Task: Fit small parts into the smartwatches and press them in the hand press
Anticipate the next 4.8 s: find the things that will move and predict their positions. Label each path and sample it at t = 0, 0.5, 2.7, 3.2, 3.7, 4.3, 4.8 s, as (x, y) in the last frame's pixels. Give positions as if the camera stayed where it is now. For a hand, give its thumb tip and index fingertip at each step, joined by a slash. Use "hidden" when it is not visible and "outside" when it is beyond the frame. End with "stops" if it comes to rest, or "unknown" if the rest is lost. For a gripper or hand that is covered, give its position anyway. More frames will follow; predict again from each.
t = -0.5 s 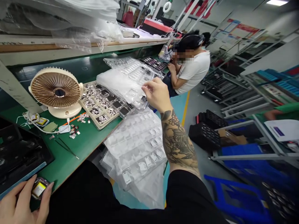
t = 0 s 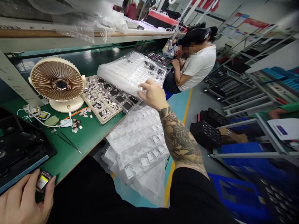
purple smartwatch body: hidden (40, 179) (40, 179) (40, 179) (40, 179) (41, 178) (7, 183)
purple watch back cover: hidden hidden hidden hidden hidden (86, 122) (11, 179)
stack of clear plastic trays: (132, 73) (132, 78) (97, 100) stops
white-sheeted tray of watch covers: (140, 142) (140, 142) (149, 152) (121, 133) (116, 139) (107, 151) (107, 151)
right hand: (139, 92)/(138, 88) (134, 96)/(135, 89) unknown

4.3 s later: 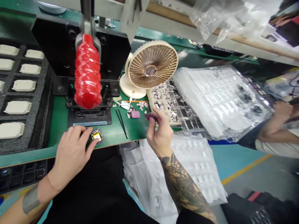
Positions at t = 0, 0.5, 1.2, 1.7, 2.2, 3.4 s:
purple smartwatch body: (96, 136) (83, 124) (85, 126) (81, 121) (79, 129) hidden
purple watch back cover: (151, 116) (91, 125) (85, 123) (80, 119) (79, 127) hidden
cream smartwatch: hidden hidden hidden hidden (78, 108) (97, 121)
left hand: (94, 137)/(92, 129) (87, 125)/(89, 117) (85, 127)/(87, 120) (78, 118)/(81, 111) (83, 133)/(76, 123) (88, 113)/(91, 110)
right hand: (151, 120)/(147, 110) (98, 130)/(89, 121) (91, 125)/(87, 120) unknown

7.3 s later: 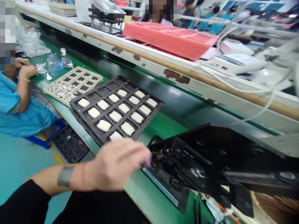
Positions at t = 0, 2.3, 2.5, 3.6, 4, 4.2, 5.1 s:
black foam tray of cream watches: (117, 111) (171, 103) (184, 108) (195, 107) stops
black tweezers: (197, 210) (197, 210) (197, 210) (194, 221) (190, 209) (191, 209) outside
left hand: (136, 157)/(149, 153) (154, 92)/(150, 88) (175, 91)/(170, 87) (152, 125)/(159, 124) (116, 144)/(119, 141) (118, 144)/(121, 141) (112, 138)/(114, 136)

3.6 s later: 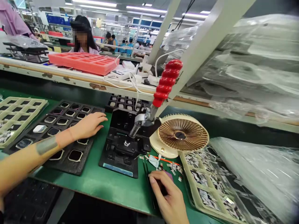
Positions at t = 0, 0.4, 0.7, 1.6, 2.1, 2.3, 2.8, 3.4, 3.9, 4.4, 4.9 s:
black tweezers: (148, 177) (146, 172) (146, 171) (140, 191) (156, 186) (159, 184) (152, 198) (144, 191) (140, 187) (149, 194) (148, 187)
cream smartwatch body: (75, 156) (75, 156) (75, 156) (75, 156) (93, 163) (121, 179) (123, 177) (121, 179) (123, 182) (123, 177) (123, 178)
left hand: (101, 125)/(106, 122) (74, 156)/(77, 152) (76, 155)/(80, 150) (65, 151)/(68, 149) (90, 163)/(97, 158) (121, 173)/(125, 169) (129, 181)/(127, 168) (126, 186)/(124, 166) (129, 185)/(125, 166) (128, 180)/(127, 169) (127, 183)/(128, 170)
right hand: (151, 177)/(149, 178) (144, 178)/(143, 169) (145, 177)/(141, 169) (129, 186)/(124, 184) (142, 178)/(143, 179) (155, 176)/(153, 176) (137, 185)/(138, 181) (136, 186)/(137, 182) (138, 183)/(134, 180) (138, 187)/(140, 183) (140, 182)/(140, 180)

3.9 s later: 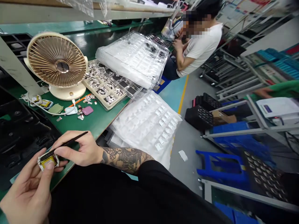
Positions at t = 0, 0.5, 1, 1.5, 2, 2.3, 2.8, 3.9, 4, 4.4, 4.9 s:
purple watch back cover: (87, 111) (87, 111) (87, 111) (87, 111) (87, 111) (87, 111) (87, 111) (88, 120) stops
black tweezers: (65, 144) (66, 144) (64, 140) (63, 136) (64, 142) (123, 101) (82, 134) (74, 136) stops
cream smartwatch body: (48, 162) (49, 156) (49, 157) (37, 160) (29, 161) (35, 164) (53, 158) (49, 160) (49, 160) (49, 161) (48, 158)
left hand: (55, 157)/(41, 148) (51, 155)/(48, 145) (52, 158)/(49, 146) (37, 159)/(34, 149) (11, 165)/(29, 151) (28, 165)/(31, 152) (53, 160)/(53, 153) (48, 162)/(48, 151) (47, 163)/(47, 151) (46, 162)/(46, 152) (46, 162)/(44, 156)
right hand: (51, 151)/(52, 150) (61, 148)/(54, 148) (58, 144)/(58, 143) (59, 138)/(59, 136) (57, 150)/(62, 148) (115, 99)/(119, 104) (84, 139)/(74, 142) (89, 123)/(89, 122) (91, 121)/(90, 118) (106, 92)/(103, 93) (103, 90)/(100, 92)

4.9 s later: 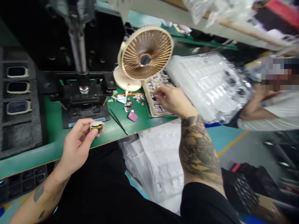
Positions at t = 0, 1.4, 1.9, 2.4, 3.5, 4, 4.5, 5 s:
cream smartwatch body: (97, 127) (88, 133) hidden hidden (83, 124) (86, 125) (85, 129) (81, 127)
cream watch back cover: hidden hidden hidden (193, 168) (85, 122) (86, 123) (84, 128) (80, 125)
left hand: (96, 130)/(95, 124) (99, 134)/(97, 132) unknown
right hand: (158, 96)/(153, 96) (102, 141)/(92, 133) (182, 180)/(183, 173) (191, 167)/(188, 165) (90, 127)/(80, 122) (90, 125)/(86, 120) (85, 129)/(87, 127) (84, 123)/(84, 123)

